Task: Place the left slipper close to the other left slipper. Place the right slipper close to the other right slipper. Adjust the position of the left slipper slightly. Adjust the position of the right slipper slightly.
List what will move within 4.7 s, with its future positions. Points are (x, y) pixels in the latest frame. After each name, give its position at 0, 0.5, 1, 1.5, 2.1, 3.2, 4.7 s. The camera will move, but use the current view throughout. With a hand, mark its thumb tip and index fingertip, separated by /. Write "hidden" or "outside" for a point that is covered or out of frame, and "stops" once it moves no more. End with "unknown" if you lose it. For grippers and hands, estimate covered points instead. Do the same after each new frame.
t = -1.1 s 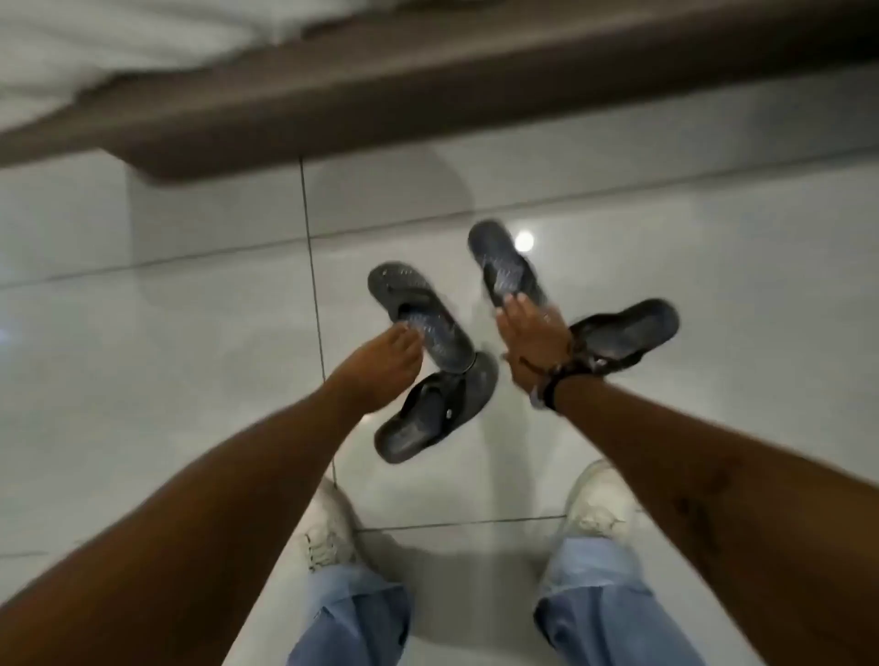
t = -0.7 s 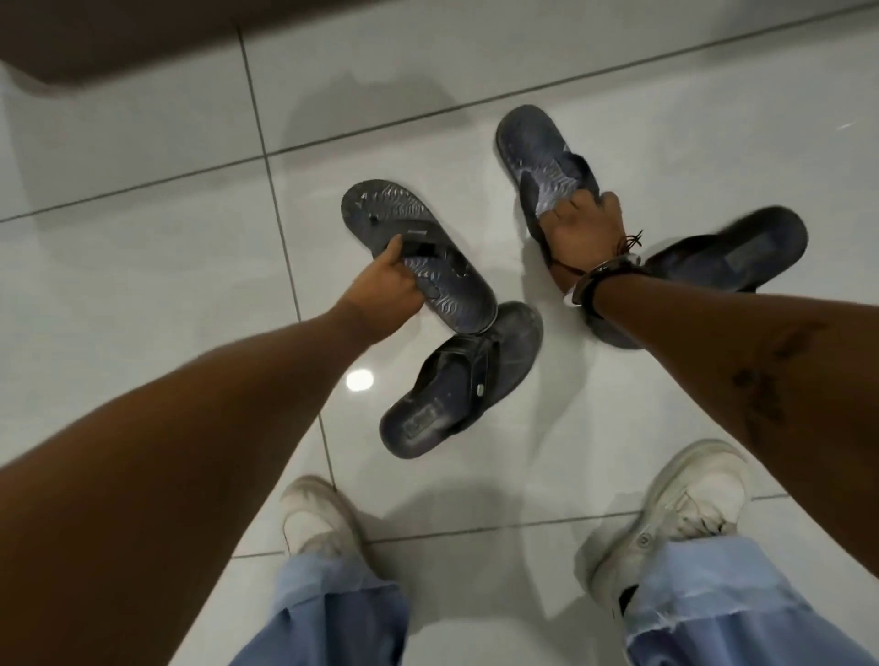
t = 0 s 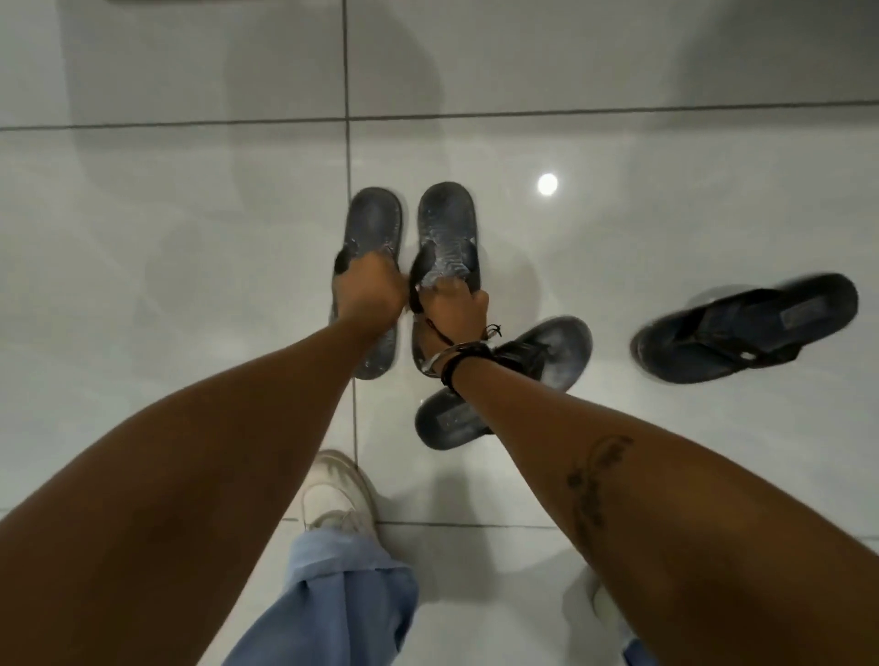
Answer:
patterned dark flip-flop: (368, 282) (370, 286) (370, 286) (370, 286) (365, 280) (311, 227) (340, 225)
patterned dark flip-flop: (446, 277) (450, 281) (450, 281) (450, 281) (450, 281) (383, 218) (400, 219)
black flip-flop with heel label: (508, 378) (502, 385) (625, 398) (658, 344) (649, 331) (649, 331) (692, 236)
black flip-flop with heel label: (744, 330) (740, 327) (741, 346) (750, 335) (742, 323) (742, 323) (802, 223)
left hand: (398, 273)/(393, 286) (532, 353)/(512, 367) (682, 397)/(667, 407) (687, 374)/(685, 375) (424, 267)/(404, 278) (365, 190)/(323, 205) (586, 262)/(529, 239)
right hand: (428, 306)/(424, 294) (727, 323)/(787, 331) (777, 394)/(752, 390) (747, 396)/(748, 385) (506, 305)/(555, 263) (497, 310)/(551, 267) (759, 229)/(763, 229)

